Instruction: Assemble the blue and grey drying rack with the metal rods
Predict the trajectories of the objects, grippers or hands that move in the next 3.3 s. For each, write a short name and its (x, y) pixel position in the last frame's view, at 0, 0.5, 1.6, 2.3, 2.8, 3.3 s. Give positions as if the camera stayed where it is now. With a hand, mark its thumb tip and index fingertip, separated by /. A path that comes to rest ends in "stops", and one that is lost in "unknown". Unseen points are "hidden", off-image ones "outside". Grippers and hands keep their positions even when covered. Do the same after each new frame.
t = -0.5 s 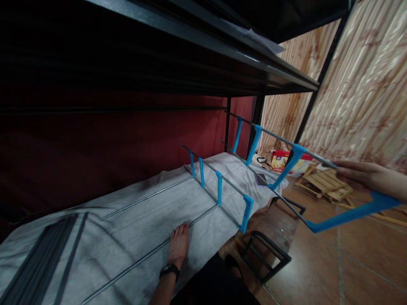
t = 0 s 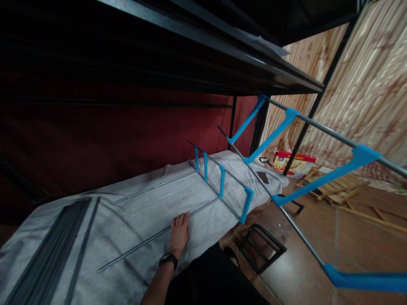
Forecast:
blue and grey rack side frame: hidden (251, 195) (128, 240) (60, 259) (55, 258) (50, 257)
grey metal rod: (164, 230) (160, 235) (172, 225) (170, 226) (174, 227) (175, 226)
left hand: (184, 225)/(189, 214) (178, 235)/(181, 227) outside/(152, 298) outside unknown

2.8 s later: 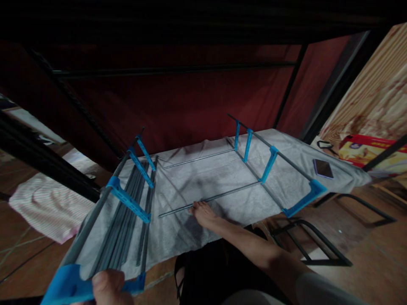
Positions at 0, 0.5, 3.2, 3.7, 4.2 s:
blue and grey rack side frame: (130, 205) (127, 204) (137, 210) (152, 206) (144, 210)
grey metal rod: (212, 198) (213, 198) (218, 199) stops

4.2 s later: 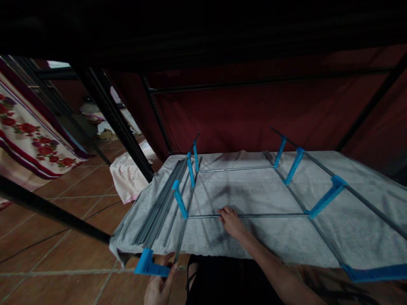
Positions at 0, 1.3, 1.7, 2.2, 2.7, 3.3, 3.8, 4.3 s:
blue and grey rack side frame: (180, 200) hidden (181, 202) (167, 204) (167, 204) (177, 203) (181, 203) (181, 205)
right hand: (221, 218)/(217, 214) (184, 216)/(184, 217) (194, 217)/(188, 215) (208, 218)/(204, 219) (206, 219)/(203, 221) (208, 220)/(202, 222) (209, 221)/(202, 222) (209, 222)/(205, 216)

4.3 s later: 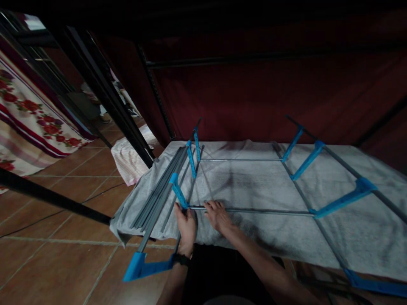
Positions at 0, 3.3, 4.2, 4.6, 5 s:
blue and grey rack side frame: (179, 194) (174, 187) (174, 190) stops
grey metal rod: (242, 160) (239, 177) stops
left hand: (187, 211)/(178, 203) (193, 181)/(191, 176) stops
right hand: (207, 213)/(203, 206) (234, 186)/(229, 181) (224, 180)/(221, 178) stops

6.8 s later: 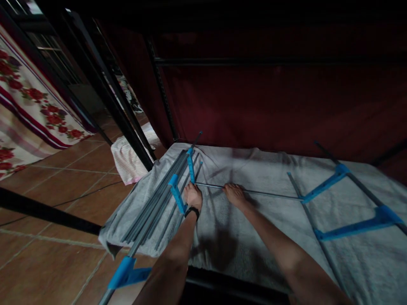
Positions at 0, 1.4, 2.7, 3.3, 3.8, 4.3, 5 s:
blue and grey rack side frame: (355, 227) (355, 227) (399, 275) hidden hidden outside (388, 278)
blue and grey rack side frame: (177, 197) (169, 206) (170, 202) (169, 203) (169, 203) (169, 199) (142, 267)
grey metal rod: hidden (266, 304) (266, 304) (266, 304) (266, 304) (266, 304) outside
left hand: (194, 186)/(191, 184) (214, 206)/(228, 198) (199, 193)/(189, 184) unknown
right hand: (223, 191)/(224, 190) (294, 220)/(299, 213) (301, 207)/(307, 200) unknown

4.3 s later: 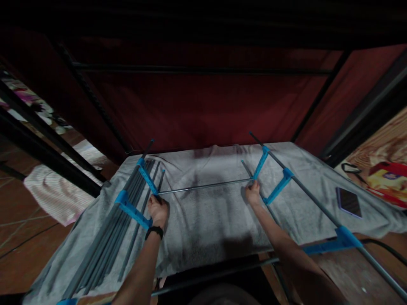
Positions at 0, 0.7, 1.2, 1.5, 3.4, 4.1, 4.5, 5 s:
blue and grey rack side frame: (299, 212) (278, 213) (278, 213) (278, 213) (328, 242) (326, 242) (327, 237) (311, 202)
blue and grey rack side frame: (127, 222) outside outside outside (131, 210) stops
grey metal rod: (219, 274) (227, 277) (219, 284) (220, 281) (234, 266) (230, 266) (225, 252) (217, 235)
left hand: (161, 201)/(155, 195) (161, 272)/(163, 266) outside outside/(134, 299) (205, 282)/(209, 271) (208, 278)/(211, 273) unknown
right hand: (244, 191)/(245, 184) (210, 281)/(201, 272) (199, 288)/(199, 291) (199, 287)/(200, 292) (301, 255)/(297, 246) (295, 245)/(292, 245) (296, 242)/(292, 243) (286, 210)/(285, 217)

